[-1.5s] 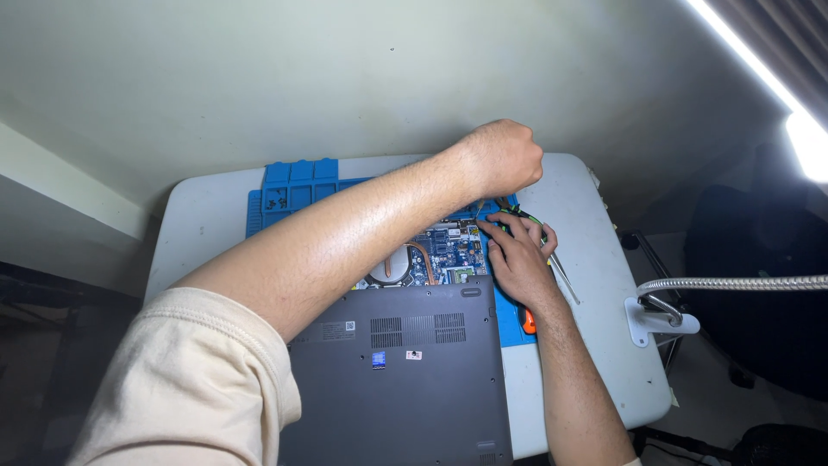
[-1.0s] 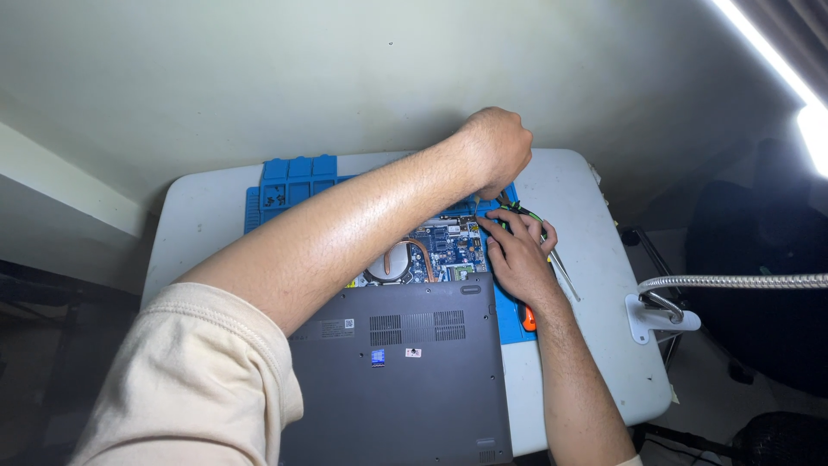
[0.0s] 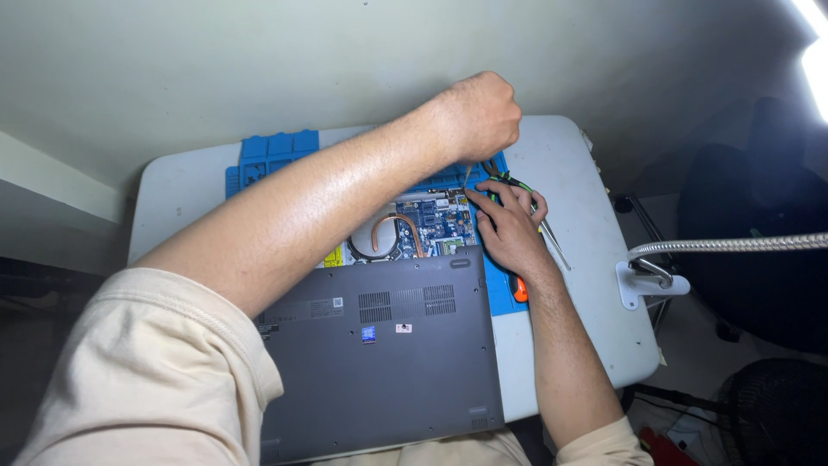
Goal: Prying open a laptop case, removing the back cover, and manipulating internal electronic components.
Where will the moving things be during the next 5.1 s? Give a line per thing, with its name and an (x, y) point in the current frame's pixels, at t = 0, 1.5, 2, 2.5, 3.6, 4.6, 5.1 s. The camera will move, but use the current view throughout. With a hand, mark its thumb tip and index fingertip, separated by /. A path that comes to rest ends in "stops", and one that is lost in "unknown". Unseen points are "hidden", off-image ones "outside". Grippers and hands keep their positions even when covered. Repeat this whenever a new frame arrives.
dark gray laptop back cover: (374, 352) (374, 352) (374, 352) (376, 349) (365, 281) stops
black and blue precision screwdriver: (468, 170) (402, 159) (390, 164) stops
left hand: (496, 135)/(478, 138) (383, 166)/(388, 155) (227, 291)/(224, 279) (274, 364)/(241, 343) (274, 289)/(244, 281) (271, 284)/(240, 276) (263, 275)/(238, 264)
right hand: (482, 214)/(465, 195) (479, 216)/(468, 194) (490, 255)/(490, 227) (475, 341)/(496, 305) (459, 260)/(482, 242) (460, 254)/(482, 239) (460, 249)/(484, 237)

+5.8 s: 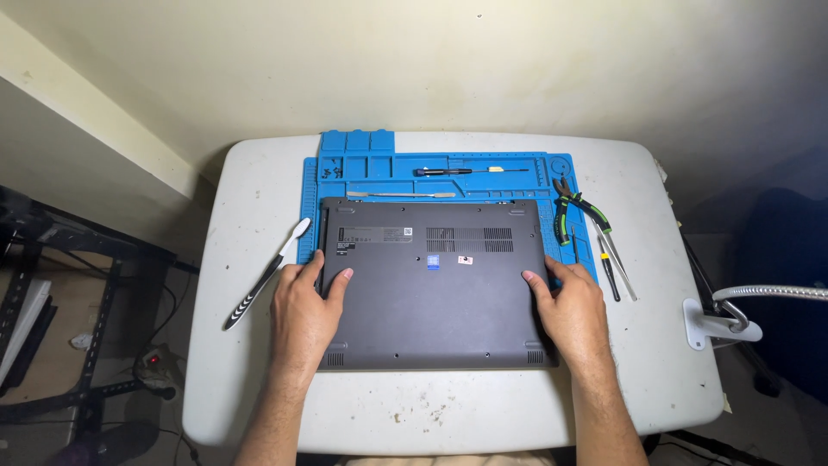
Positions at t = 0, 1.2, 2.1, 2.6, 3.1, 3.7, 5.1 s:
dark gray laptop back cover: (433, 281) (432, 282) (431, 277) (452, 262) (461, 247) (462, 235) (455, 185)
silver laptop body: (433, 286) (433, 286) (432, 282) (453, 278) (458, 262) (464, 249) (453, 206)
left hand: (345, 270)/(317, 254) (382, 275)/(352, 229) (311, 359)/(326, 321) (347, 306)/(341, 283) (342, 280)/(356, 252) (481, 262)/(467, 234) (317, 225)/(307, 210)
right hand: (530, 271)/(550, 259) (483, 256)/(512, 211) (508, 363)/(535, 314) (584, 278)/(582, 250) (585, 265)/(577, 246) (632, 257)/(605, 229) (593, 208)/(579, 190)

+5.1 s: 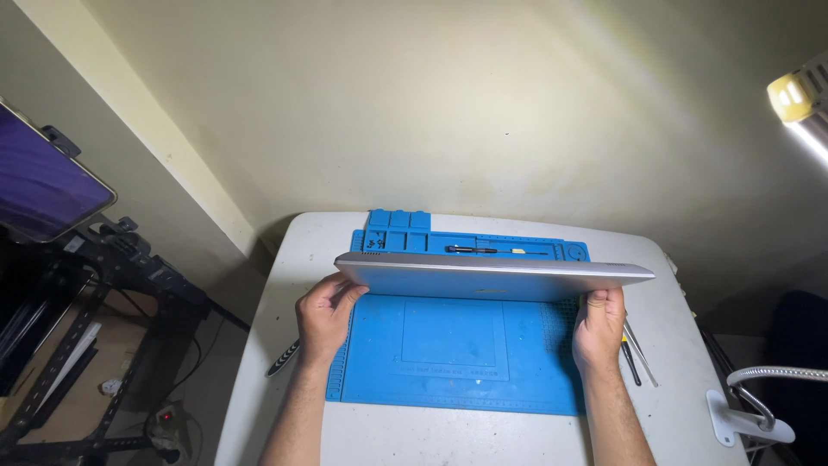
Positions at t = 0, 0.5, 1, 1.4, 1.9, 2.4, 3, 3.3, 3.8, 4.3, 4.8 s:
dark gray laptop back cover: (485, 260) (484, 260) (484, 262) (484, 263) (486, 263) (486, 258) (482, 261) (486, 260) (486, 278) (487, 296) (487, 315)
silver laptop body: (481, 280) (482, 281) (482, 281) (482, 282) (480, 283) (482, 279) (479, 281) (484, 280) (480, 264) (480, 253) (488, 328)
black and white toothbrush: (287, 353) (287, 353) (290, 334) (309, 323) stops
left hand: (366, 286)/(359, 273) (372, 288)/(364, 282) (375, 291)/(365, 283) (378, 293)/(360, 274) (360, 278)/(345, 267) (360, 277)/(338, 265) (370, 263)/(364, 245) (472, 276)/(473, 249) (475, 244)/(471, 229) (474, 226)/(471, 212) (473, 337)/(470, 319)
right hand: (607, 291)/(593, 275) (607, 290)/(591, 276) (606, 289)/(591, 276) (607, 290)/(593, 275) (608, 288)/(595, 271) (639, 278)/(626, 255) (616, 270)/(623, 259) (619, 272)/(626, 263) (582, 287)/(581, 266) (578, 274)/(566, 255) (625, 348)/(619, 318)

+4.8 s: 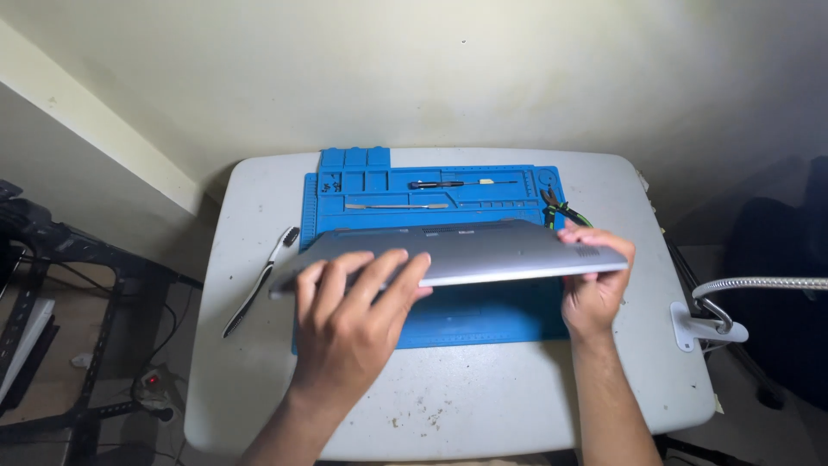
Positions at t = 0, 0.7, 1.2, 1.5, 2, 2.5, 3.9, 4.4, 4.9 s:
dark gray laptop back cover: (446, 254) (431, 310) stops
silver laptop body: (448, 268) (431, 315) stops
left hand: (428, 281)/(423, 261) (393, 388)/(422, 382) (395, 308)/(360, 261) (391, 280)/(343, 236) (403, 294)/(359, 246) (444, 383)/(435, 321) (320, 279)/(320, 275) (321, 252)/(324, 250) (444, 186)/(445, 180)
right hand: (592, 274)/(587, 243) (531, 403)/(530, 359) (472, 317)/(495, 258) (465, 279)/(505, 229) (466, 277)/(498, 226) stops

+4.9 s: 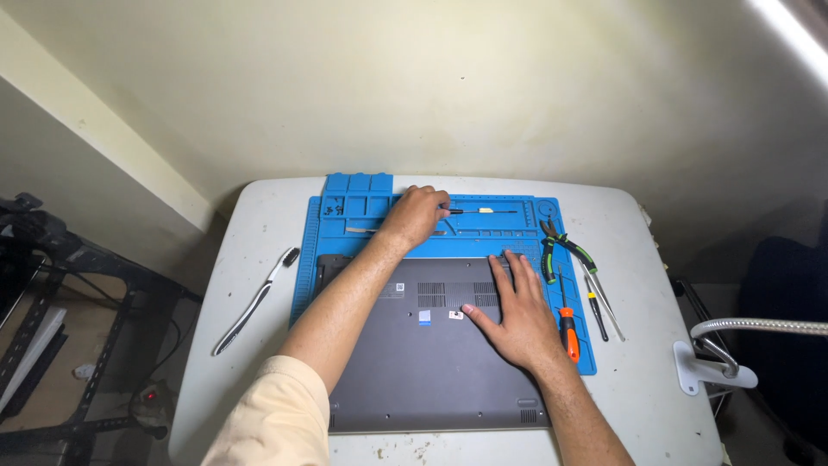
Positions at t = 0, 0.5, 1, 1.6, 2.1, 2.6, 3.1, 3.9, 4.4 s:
black and blue precision screwdriver: (459, 211) (300, 207) (306, 213) (309, 207) (383, 280) hidden hidden (385, 338) (370, 338)
bunch of small black screws: (333, 210) (333, 210) (333, 210) (334, 193) (410, 271) hidden hidden hidden (400, 321)
left hand: (444, 213)/(446, 208) (285, 214)/(290, 210) (296, 219)/(298, 215) (288, 215)/(299, 219) (351, 292)/(359, 296) (381, 347)/(387, 352) (376, 354)/(375, 366) (379, 348)/(368, 356) (370, 347)/(360, 353)
right hand: (464, 305)/(492, 258) (463, 304)/(490, 257) (466, 306)/(490, 255) (467, 306)/(492, 257) (433, 317)/(431, 271) (388, 341)/(426, 340) (382, 346)/(404, 329) (389, 343)/(407, 318) (411, 321)/(408, 314)

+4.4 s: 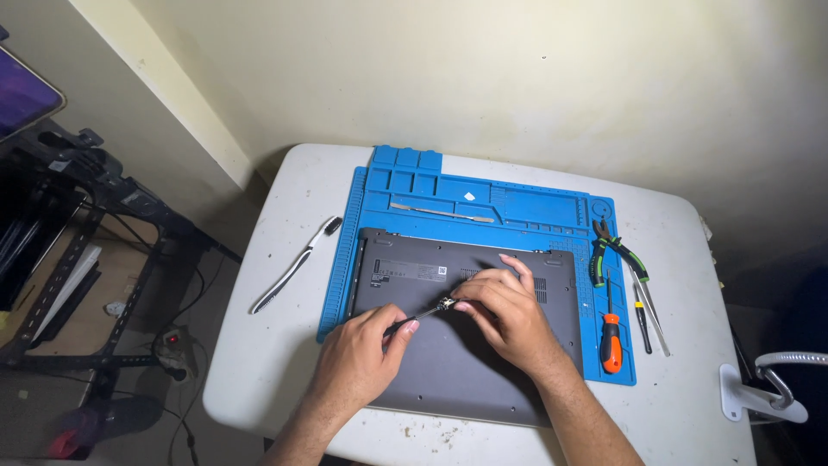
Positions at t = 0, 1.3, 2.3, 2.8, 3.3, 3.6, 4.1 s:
black and blue precision screwdriver: (414, 318) (401, 330) (394, 329) (397, 317) (366, 296) (321, 227) (347, 200)
bunch of small black screws: (445, 304) (434, 318) (428, 325) (437, 317) (419, 290) (348, 235) (362, 220)
left hand: (411, 326)/(399, 331) (395, 335)/(390, 342) (391, 334)/(385, 330) (361, 324)/(362, 319) (340, 300)/(347, 299) (294, 212)/(303, 220) (343, 178)/(340, 189)
right hand: (457, 306)/(455, 299) (488, 301)/(502, 287) (474, 312)/(485, 288) (483, 314)/(506, 288) (489, 320)/(503, 279) (461, 311)/(471, 278) (459, 314)/(467, 279)

